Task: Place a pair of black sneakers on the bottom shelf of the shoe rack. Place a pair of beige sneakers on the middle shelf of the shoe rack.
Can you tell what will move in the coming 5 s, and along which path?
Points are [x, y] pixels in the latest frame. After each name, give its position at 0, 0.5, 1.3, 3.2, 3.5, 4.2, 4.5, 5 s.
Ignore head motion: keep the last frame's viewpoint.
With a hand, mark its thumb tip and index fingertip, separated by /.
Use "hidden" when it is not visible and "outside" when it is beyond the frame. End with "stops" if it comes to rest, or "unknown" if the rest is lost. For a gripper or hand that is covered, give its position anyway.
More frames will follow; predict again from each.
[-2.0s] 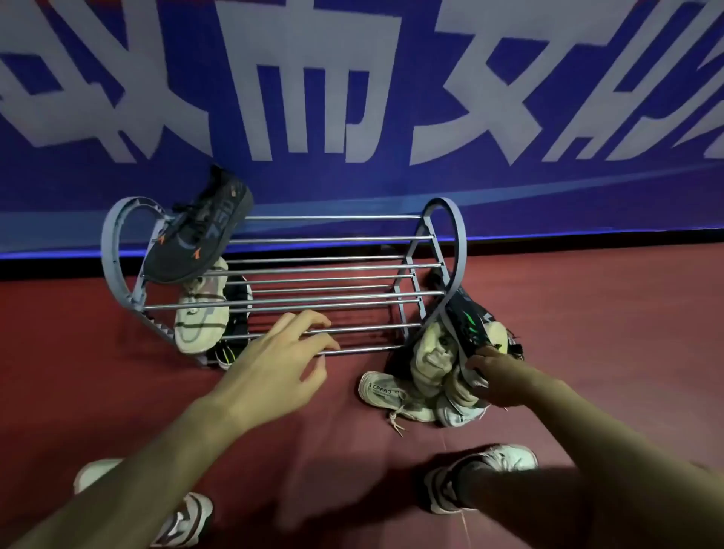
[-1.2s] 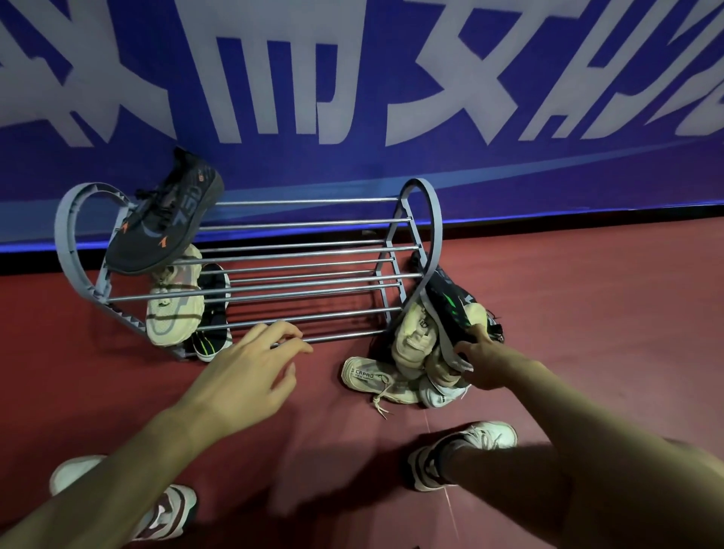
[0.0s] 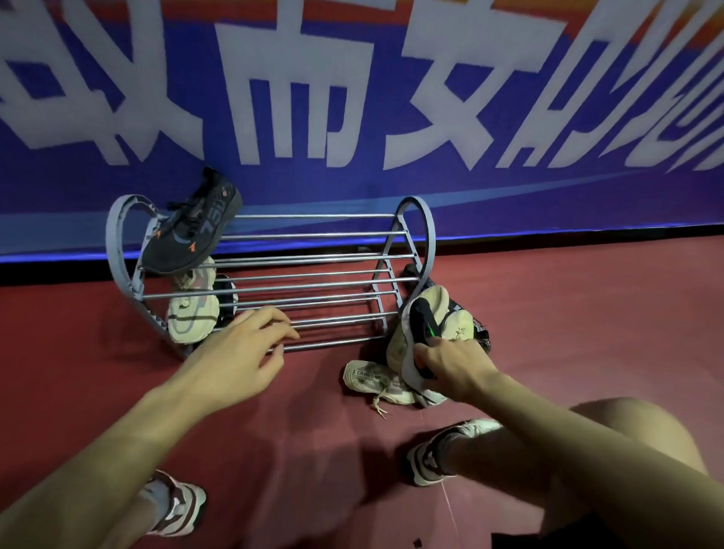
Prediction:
black sneaker with green stripes: [421, 340] [317, 347] [298, 359] hidden [246, 310] [254, 308] stops
left hand: [282, 348]/[299, 339] [166, 384]/[179, 347] [179, 374]/[181, 324] unknown
right hand: [424, 372]/[427, 357] [330, 398]/[326, 371] [287, 422]/[295, 419] unknown

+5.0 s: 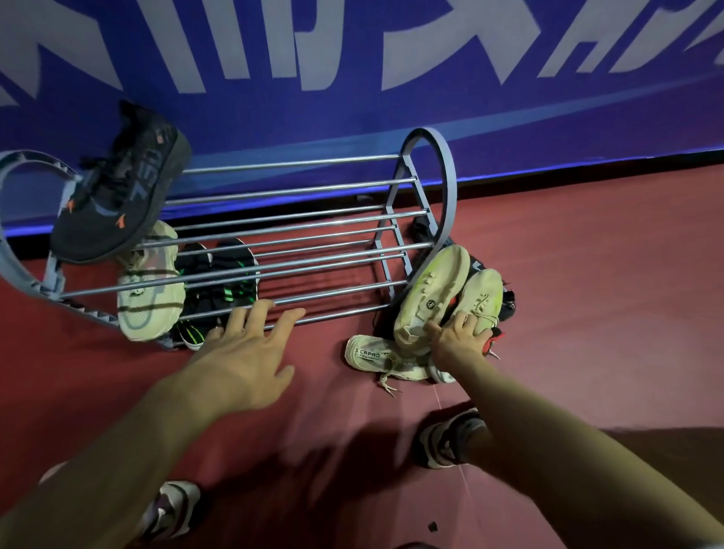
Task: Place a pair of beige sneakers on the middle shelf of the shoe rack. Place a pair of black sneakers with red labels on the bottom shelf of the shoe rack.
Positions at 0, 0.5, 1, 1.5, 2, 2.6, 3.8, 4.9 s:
pair of beige sneakers: [452, 301] [451, 304] [450, 312] [384, 340] [316, 299] [360, 254] [357, 245] [356, 245]
left hand: [297, 361]/[302, 304] [285, 369]/[289, 312] [271, 370]/[277, 310] [228, 446]/[244, 371] [174, 434]/[186, 357] [215, 419]/[227, 350] [247, 405]/[258, 349] [306, 366]/[317, 313]
right hand: [438, 342]/[431, 326] [438, 341]/[438, 337] [443, 338]/[444, 329] [380, 387]/[381, 363] [307, 340]/[311, 325] [353, 290]/[352, 283] [393, 310]/[389, 277] [451, 321]/[457, 287]

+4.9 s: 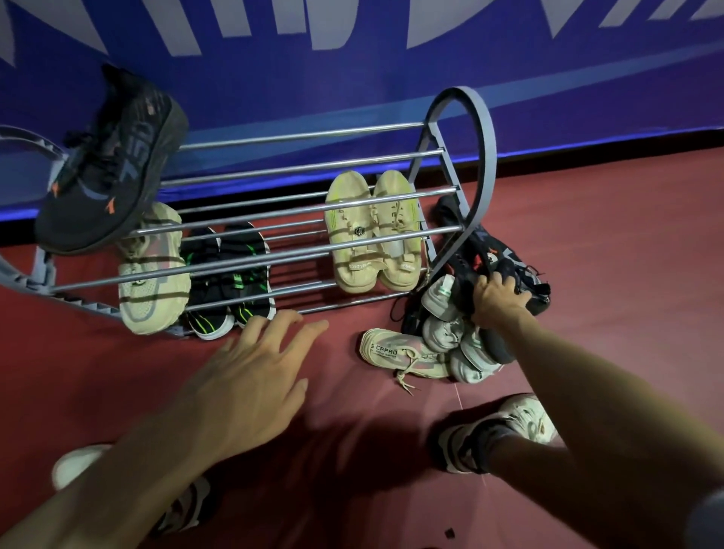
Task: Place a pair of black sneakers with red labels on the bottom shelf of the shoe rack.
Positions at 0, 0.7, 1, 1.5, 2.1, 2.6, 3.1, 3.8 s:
pair of black sneakers with red labels: [481, 292] [485, 284] [484, 283] [490, 288] [468, 365] [375, 423] [296, 387] [268, 306]
left hand: [312, 378]/[327, 316] [301, 384]/[316, 320] [301, 382]/[314, 318] [304, 385]/[318, 324] [245, 407]/[261, 338] [152, 462]/[168, 377] [124, 466]/[140, 383] [132, 373]/[109, 287]
right hand: [478, 318]/[486, 280] [473, 330]/[491, 325] [481, 336]/[497, 324] [491, 344]/[498, 321] [475, 412]/[486, 387] [394, 410]/[416, 407] [331, 381]/[347, 370] [314, 344]/[326, 340]

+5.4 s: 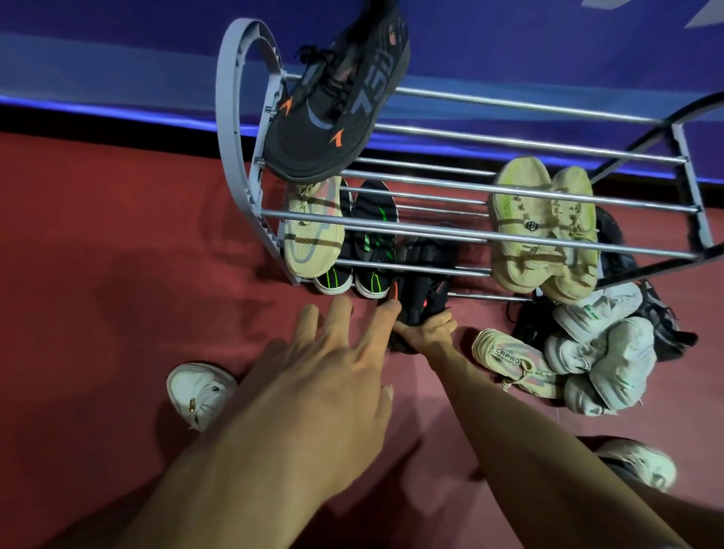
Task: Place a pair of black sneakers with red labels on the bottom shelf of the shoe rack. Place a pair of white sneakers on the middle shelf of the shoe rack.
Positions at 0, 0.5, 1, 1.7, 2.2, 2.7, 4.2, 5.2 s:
pair of black sneakers with red labels: [421, 285] [422, 283] [423, 280] [432, 247] [485, 248] stops
pair of white sneakers with green marks: [613, 337] [613, 337] [613, 337] [613, 337] [613, 337] [632, 333] [609, 452] [449, 334]
left hand: [404, 365]/[411, 277] [398, 365]/[405, 280] [403, 357]/[410, 271] [395, 357]/[402, 274] [490, 343]/[496, 263] [539, 368]/[545, 298] [435, 441]/[447, 350] [396, 396]/[425, 324]

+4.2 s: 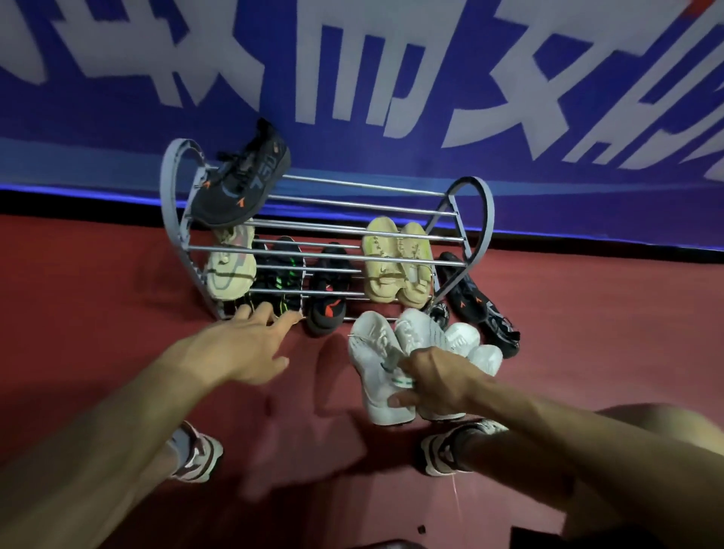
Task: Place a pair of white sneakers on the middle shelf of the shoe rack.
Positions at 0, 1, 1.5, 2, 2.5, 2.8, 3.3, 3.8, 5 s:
pair of white sneakers with green marks: [398, 362] [301, 302] [324, 345] [341, 302] [320, 311] [324, 299] [310, 331] [301, 334] [320, 253]
left hand: [289, 358]/[300, 311] [272, 346]/[292, 303] [302, 343]/[274, 336] [339, 305]/[318, 310] [361, 300]/[335, 303] [343, 274]/[333, 291] [321, 283]/[319, 287] [311, 284]/[311, 287] [225, 293]/[222, 306]
right hand: [387, 400]/[410, 380] [299, 343]/[303, 322] [359, 339]/[340, 305] [375, 307]/[364, 294] [358, 291]/[358, 277] [370, 269]/[397, 224] [317, 365]/[352, 295] [299, 365]/[320, 313] [317, 258]/[335, 268]

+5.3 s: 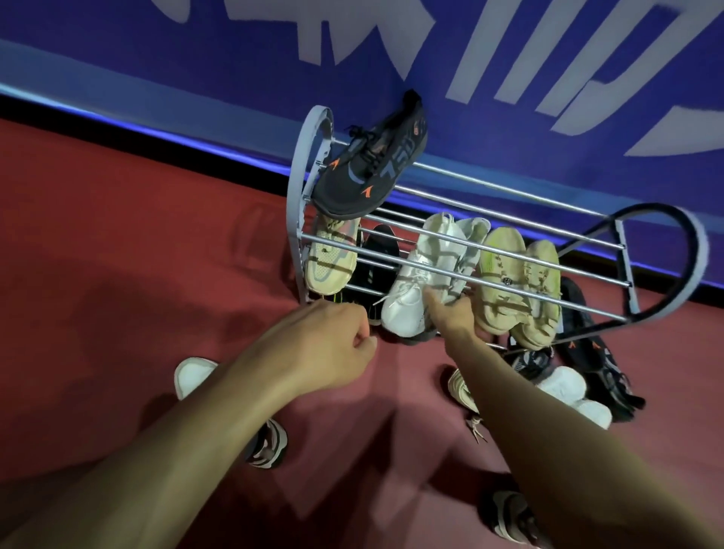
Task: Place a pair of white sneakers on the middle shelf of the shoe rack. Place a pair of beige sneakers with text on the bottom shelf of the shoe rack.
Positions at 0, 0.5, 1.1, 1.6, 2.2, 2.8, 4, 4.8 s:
beige sneaker with text: [464, 393] [464, 393] [464, 393] [474, 398] [470, 415] [395, 380] [345, 253] [346, 261]
left hand: [378, 335]/[369, 338] [409, 352]/[386, 360] [454, 375]/[437, 376] [445, 365]/[431, 360] [416, 354]/[402, 353] [380, 368]/[346, 327] [276, 319]/[287, 305] [342, 344]/[330, 331]
right hand: [423, 285]/[437, 295] [412, 323]/[408, 328] [473, 400]/[476, 404] [476, 402]/[498, 375] [485, 412]/[484, 388] [380, 387]/[390, 363] [340, 279]/[338, 278] [389, 340]/[389, 338]

